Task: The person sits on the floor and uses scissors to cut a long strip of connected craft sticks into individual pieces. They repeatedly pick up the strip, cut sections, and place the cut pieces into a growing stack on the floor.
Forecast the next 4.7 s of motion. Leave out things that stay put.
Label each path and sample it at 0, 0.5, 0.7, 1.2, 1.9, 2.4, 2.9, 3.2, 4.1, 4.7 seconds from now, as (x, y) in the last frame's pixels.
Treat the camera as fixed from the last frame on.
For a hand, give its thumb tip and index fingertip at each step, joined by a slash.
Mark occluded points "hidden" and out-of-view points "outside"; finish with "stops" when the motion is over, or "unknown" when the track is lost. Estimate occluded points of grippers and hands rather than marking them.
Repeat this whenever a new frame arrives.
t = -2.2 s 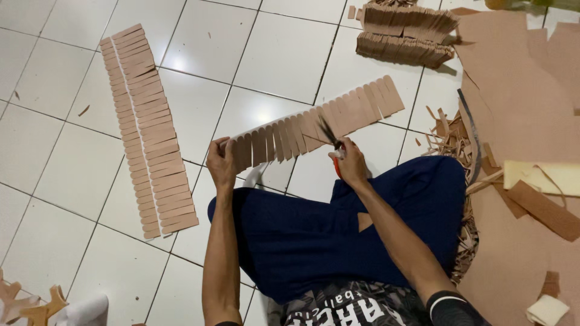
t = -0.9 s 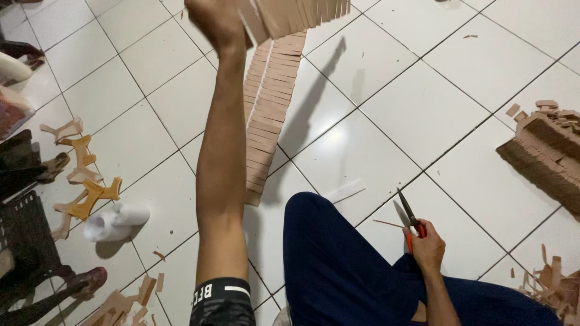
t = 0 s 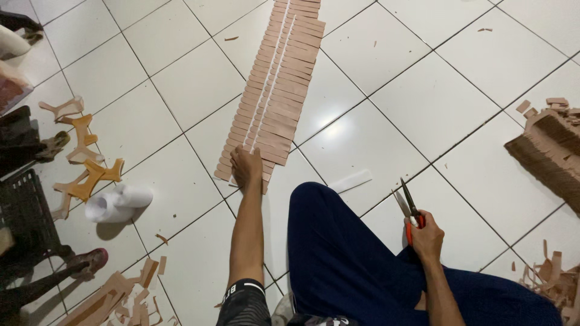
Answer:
orange-handled scissors: (412, 214) (410, 213) (405, 224) (426, 228) (521, 312) outside outside outside (425, 277) (420, 277)
shorter strip of tan sticks: (288, 91) (289, 95) (292, 99) (292, 99) (292, 99) (292, 99) (292, 99) (292, 99) (287, 97) (452, 75)
white paper strip: (350, 181) (350, 181) (350, 181) (419, 223) (539, 317) outside outside outside stops
left hand: (261, 148)/(243, 144) (283, 154)/(264, 140) (334, 164)/(326, 153) (408, 212)/(411, 214) (390, 205)/(390, 206) (392, 218)/(387, 217) (392, 227)/(387, 222) (398, 222)/(396, 216) (267, 157)/(249, 150) (507, 16)/(496, 5)
right hand: (406, 218)/(418, 211) (401, 216)/(414, 209) (393, 221)/(396, 215) (412, 218)/(419, 215) (500, 298)/(515, 299) outside outside outside (416, 280)/(431, 273) (412, 281)/(426, 272)

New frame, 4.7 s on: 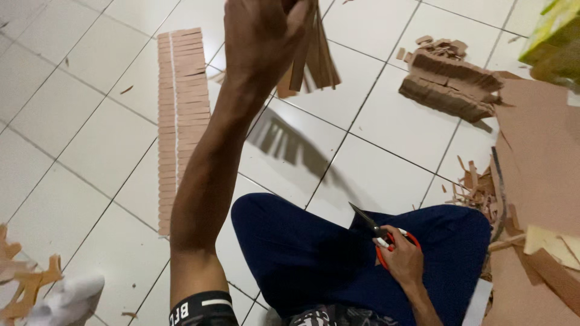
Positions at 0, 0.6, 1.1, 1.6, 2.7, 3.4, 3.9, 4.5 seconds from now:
orange-handled scissors: (381, 234) (393, 229) (349, 202) (344, 210) (341, 193) (403, 202) (375, 198) (358, 206)
shorter strip of tan sticks: (308, 54) (364, 166) (370, 169) (369, 170) (375, 174) (406, 168) (348, 183) (343, 178)
left hand: outside (280, 157)/(265, 153) (328, 174)/(320, 157) (325, 163)/(320, 164) (329, 171)/(326, 174) (356, 173)/(348, 154) (321, 175)/(319, 157) (336, 164)/(332, 163)
right hand: (376, 241)/(383, 228) (378, 233)/(387, 225) (348, 196)/(343, 212) (341, 203)/(338, 218) (333, 188)/(338, 207) (410, 196)/(390, 201) (376, 192)/(365, 203) (353, 200)/(349, 214)

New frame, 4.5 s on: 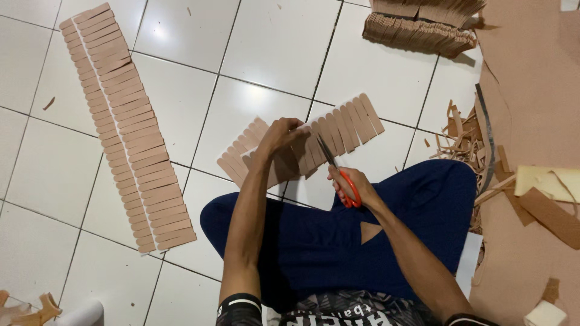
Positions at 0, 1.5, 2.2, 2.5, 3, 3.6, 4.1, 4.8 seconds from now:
orange-handled scissors: (337, 172) (323, 173) (322, 169) (324, 169) (402, 161) (388, 155) (388, 150) (372, 153)
shorter strip of tan sticks: (317, 143) (309, 146) (316, 149) (335, 139) (352, 135) (304, 139) (242, 137) (215, 111)
long strip of tan sticks: (138, 127) (138, 127) (138, 127) (138, 127) (138, 127) (138, 127) (138, 127) (128, 118)
left hand: (306, 131)/(303, 129) (296, 144)/(292, 144) (303, 149)/(293, 157) (303, 152)/(295, 157) (338, 136)/(329, 118) (303, 134)/(294, 122) (251, 152)/(221, 131) (151, 158)/(129, 166)
right hand: (331, 167)/(330, 182) (316, 173)/(323, 187) (313, 167)/(324, 184) (316, 166)/(328, 182) (407, 154)/(387, 164) (393, 145)/(377, 157) (389, 140)/(378, 154) (360, 150)/(360, 157)

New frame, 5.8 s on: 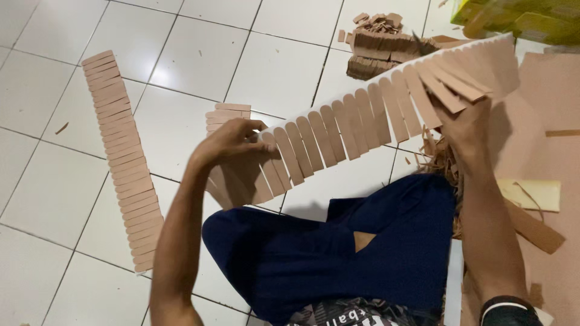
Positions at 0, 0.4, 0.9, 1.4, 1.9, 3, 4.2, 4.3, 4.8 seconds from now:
orange-handled scissors: (426, 53) (389, 195) (323, 193) (322, 200) (317, 194) (329, 183) (342, 181) (344, 178) (333, 187)
long strip of tan sticks: (358, 122) (362, 143) (363, 144) (364, 147) (368, 148) (367, 148) (366, 145) (364, 146) (340, 151)
left hand: (271, 151)/(265, 134) (284, 168)/(277, 157) (296, 170)/(283, 153) (292, 163)/(290, 164) (292, 165)/(290, 166) (284, 168)/(278, 170) (292, 170)/(282, 158) (311, 164)/(299, 150) (304, 155)/(298, 152)
right hand: (433, 109)/(438, 102) (378, 194)/(374, 193) (317, 190)/(320, 204) (315, 197)/(320, 212) (311, 191)/(314, 206) (323, 178)/(327, 193) (339, 175)/(334, 190) (341, 171)/(336, 186) (327, 184)/(329, 200)

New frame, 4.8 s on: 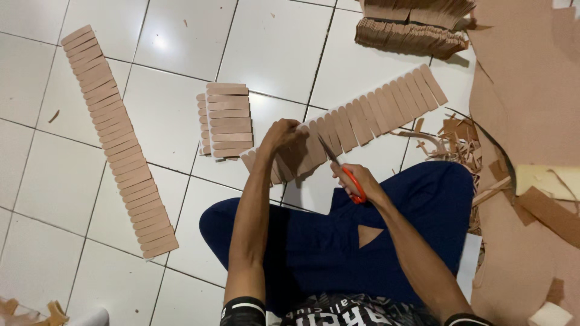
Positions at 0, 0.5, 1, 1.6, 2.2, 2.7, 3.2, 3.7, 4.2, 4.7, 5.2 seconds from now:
orange-handled scissors: (340, 168) (329, 170) (327, 163) (343, 160) (347, 158) (349, 159) (330, 170) (325, 173) (325, 167) (325, 168) (398, 150)
long strip of tan sticks: (349, 127) (348, 126) (365, 122) (380, 111) (358, 130) (342, 140) (315, 144) (317, 145) (327, 148) (332, 149) (345, 143)
short section of tan sticks: hidden hidden (293, 176) (242, 120) stops
left hand: (309, 134)/(303, 129) (302, 137)/(298, 139) (308, 143)/(306, 142) (219, 88)/(199, 81) (298, 145)/(292, 138) (331, 145)/(315, 124) (297, 136)/(293, 129) (298, 139)/(292, 136) (308, 147)/(304, 147) (309, 148)/(304, 149) (342, 120)/(330, 107)
right hand: (333, 165)/(336, 181) (322, 168)/(326, 178) (320, 162)/(326, 175) (338, 156)/(337, 171) (341, 153)/(340, 168) (348, 151)/(342, 167) (325, 168)/(326, 183) (318, 174)/(327, 186) (317, 168)/(322, 174) (318, 169)/(330, 181) (402, 142)/(385, 152)

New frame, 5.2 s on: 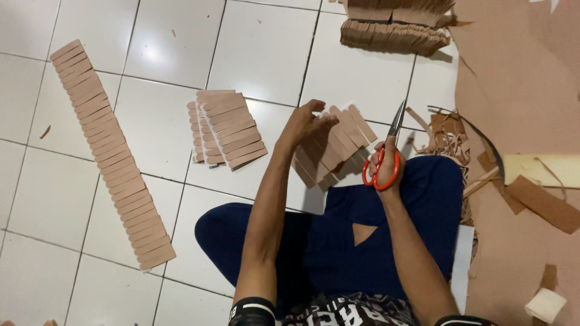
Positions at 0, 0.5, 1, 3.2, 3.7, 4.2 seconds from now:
orange-handled scissors: (388, 148) (375, 142) (360, 143) (410, 144) (414, 160) (327, 167)
long strip of tan sticks: (335, 143) (327, 138) (227, 123) (238, 110) stops
long strip of tan sticks: (112, 156) (112, 156) (112, 156) (360, 8) (338, 113) (335, 121)
left hand: (332, 121)/(319, 109) (330, 131)/(313, 122) (226, 125)/(192, 124) outside (235, 155)/(223, 144) (262, 147)/(258, 142)
right hand: (391, 139)/(375, 150) (375, 133)/(365, 147) (346, 144)/(355, 150) (404, 145)/(403, 133) (410, 157)/(402, 153) (319, 165)/(321, 174)

